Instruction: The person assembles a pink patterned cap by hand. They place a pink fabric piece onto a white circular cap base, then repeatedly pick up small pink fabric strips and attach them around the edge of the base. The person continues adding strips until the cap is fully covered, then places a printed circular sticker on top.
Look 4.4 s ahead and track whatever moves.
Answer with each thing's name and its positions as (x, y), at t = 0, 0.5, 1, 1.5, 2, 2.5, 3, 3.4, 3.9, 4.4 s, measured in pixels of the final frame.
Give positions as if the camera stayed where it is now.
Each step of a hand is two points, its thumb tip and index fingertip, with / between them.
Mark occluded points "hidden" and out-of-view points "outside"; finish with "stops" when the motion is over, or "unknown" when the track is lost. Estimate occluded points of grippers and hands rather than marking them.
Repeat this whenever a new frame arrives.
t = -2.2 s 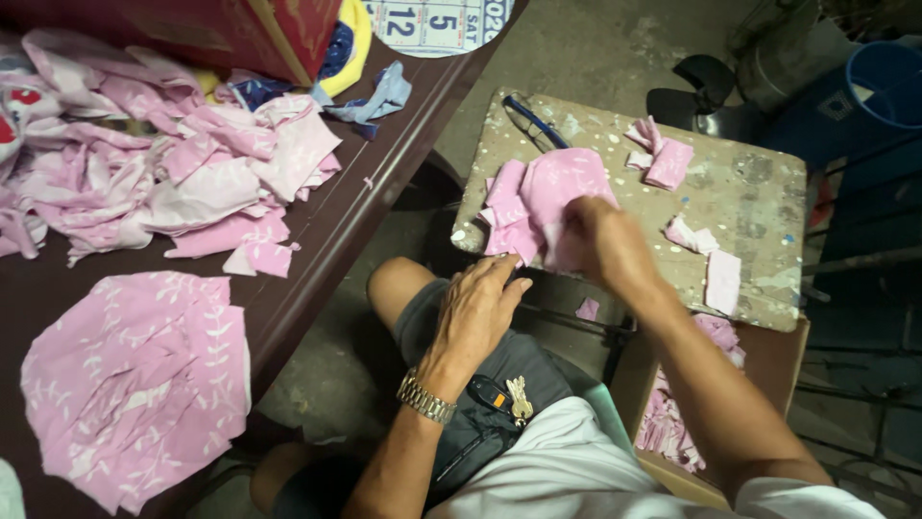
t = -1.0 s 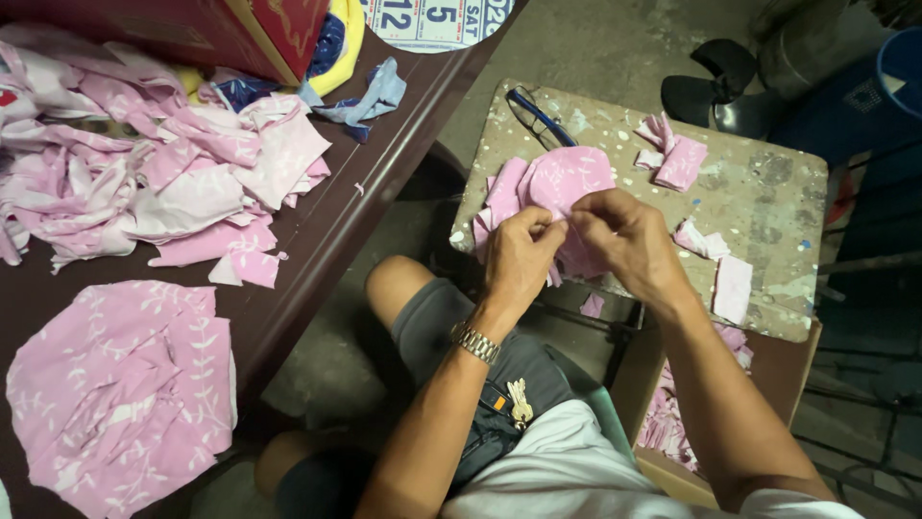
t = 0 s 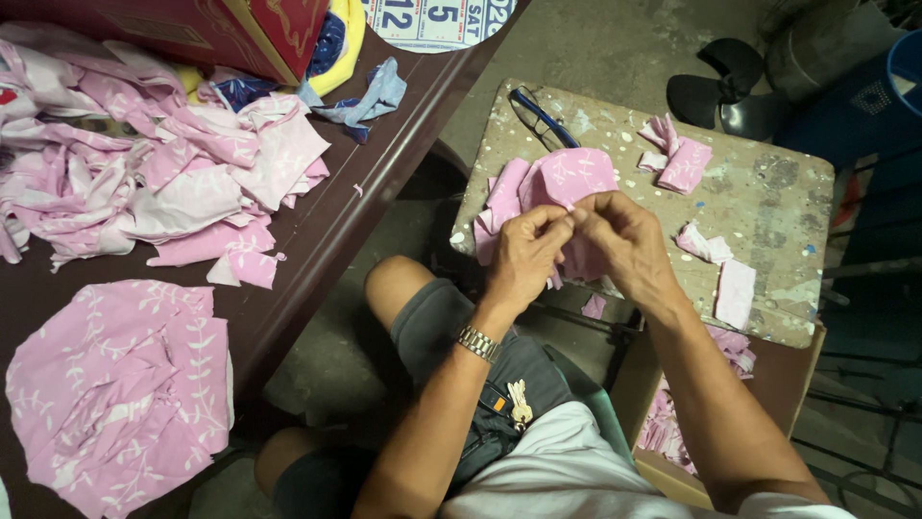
round pink leaf-print fabric piece: (578, 190) (637, 209) (720, 187) (471, 238) (398, 336) (299, 384) (137, 423) (25, 375) outside outside
left hand: (569, 224)/(574, 224) (582, 230)/(576, 194) (630, 256)/(608, 203) (484, 260)/(457, 197) (343, 314)/(376, 290) (232, 407)/(246, 386) (15, 486)/(16, 449) outside outside outside
right hand: (586, 212)/(580, 216) (686, 171)/(685, 176) (768, 143)/(762, 145) (522, 213)/(486, 187) (406, 286)/(380, 251) (278, 350)/(254, 326) (162, 356)/(166, 335) outside/(18, 270) outside outside

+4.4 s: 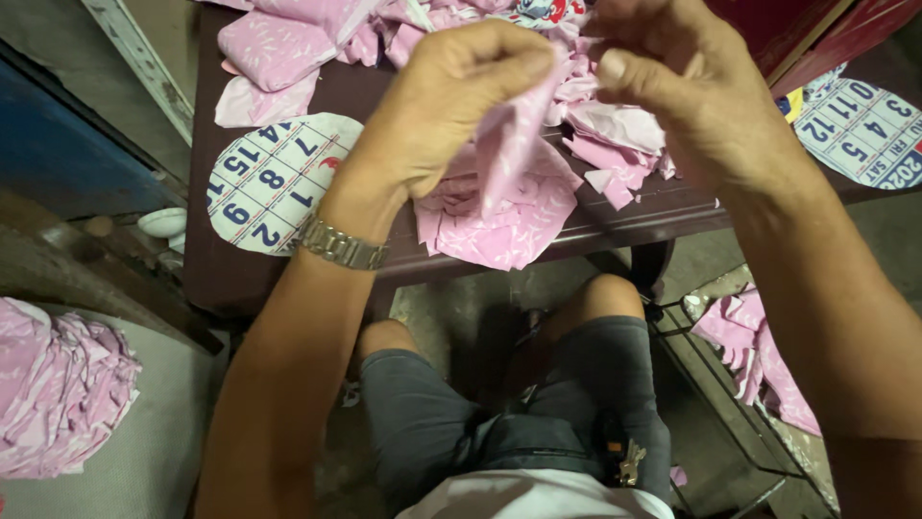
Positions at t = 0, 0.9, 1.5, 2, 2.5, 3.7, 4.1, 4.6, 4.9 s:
round pink leaf-print fabric piece: (516, 127) (527, 164) (538, 166) (497, 102) (512, 199) (479, 205) (479, 205) (479, 194) (482, 193)
left hand: (537, 59)/(551, 56) (549, 101)/(558, 96) (513, 168)/(509, 156) (418, 78)/(407, 84) (415, 160)/(419, 158) (415, 149)/(408, 154) (419, 147)/(406, 147) (527, 236)/(478, 156) (513, 238)/(466, 159)
right hand: (612, 69)/(611, 32) (610, 96)/(610, 63) (595, 72)/(595, 69) (595, 53)/(589, 39) (596, 146)/(593, 132) (523, 154)/(528, 147) (527, 152)/(529, 144) (499, 221)/(496, 160) (501, 226)/(501, 168)

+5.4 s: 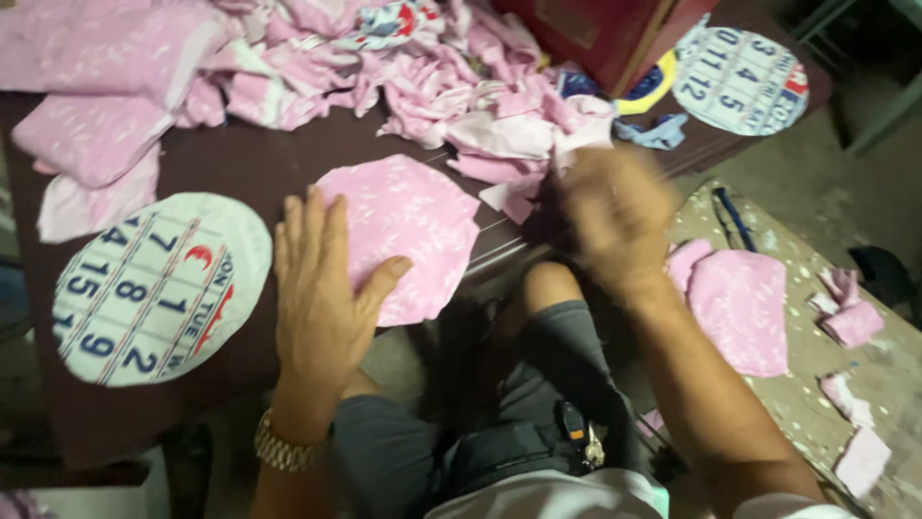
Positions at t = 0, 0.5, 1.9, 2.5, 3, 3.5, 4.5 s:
round calendar cutout with 3, 4, 5: (739, 81) (747, 83) (355, 243) (353, 249) (377, 232) stops
stack of pink leaf-print fabric: (739, 308) (739, 308) (739, 308) (739, 308) (739, 308) (739, 308) (736, 271)
left hand: (406, 263)/(336, 198) (403, 257)/(338, 203) (301, 250)/(238, 220) (321, 246)/(281, 222) (479, 261)/(472, 244) (669, 315)/(668, 303) (715, 286)/(700, 293)
right hand: (586, 189)/(580, 180) (783, 112)/(792, 128) (400, 205)/(405, 170) (368, 261)/(353, 218) (538, 249)/(532, 228) (707, 308)/(707, 292) (730, 282)/(724, 292)

